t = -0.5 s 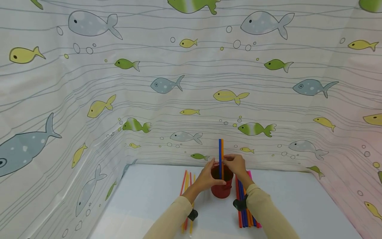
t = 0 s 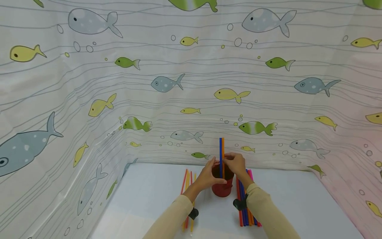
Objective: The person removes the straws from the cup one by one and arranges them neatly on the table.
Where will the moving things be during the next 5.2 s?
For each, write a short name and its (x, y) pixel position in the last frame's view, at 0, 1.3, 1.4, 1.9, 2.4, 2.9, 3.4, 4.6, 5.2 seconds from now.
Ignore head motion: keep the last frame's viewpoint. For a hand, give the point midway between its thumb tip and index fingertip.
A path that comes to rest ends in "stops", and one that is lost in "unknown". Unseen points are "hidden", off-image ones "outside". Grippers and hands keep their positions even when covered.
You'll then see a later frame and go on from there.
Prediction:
orange straw: (223, 159) (234, 150) (236, 149) (247, 149) (255, 166) (259, 182) (260, 192) (258, 197) (259, 198)
right hand: (221, 158) (233, 142) (236, 141) (246, 141) (253, 155) (256, 171) (257, 182) (256, 186) (253, 175)

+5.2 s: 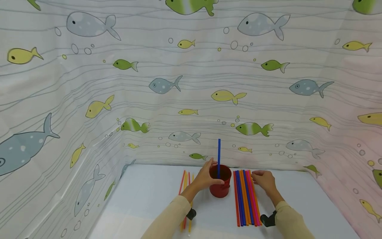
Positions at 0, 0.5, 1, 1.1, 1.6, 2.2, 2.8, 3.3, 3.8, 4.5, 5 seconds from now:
blue straw: (218, 159) (218, 159) (218, 159) (218, 159) (218, 159) (219, 160) (220, 157) (227, 151) (241, 146) (255, 176) (260, 191)
right hand: (250, 175) (237, 160) (224, 156) (223, 156) (218, 158) (216, 159) (217, 156) (225, 144) (240, 139) (253, 165) (256, 181)

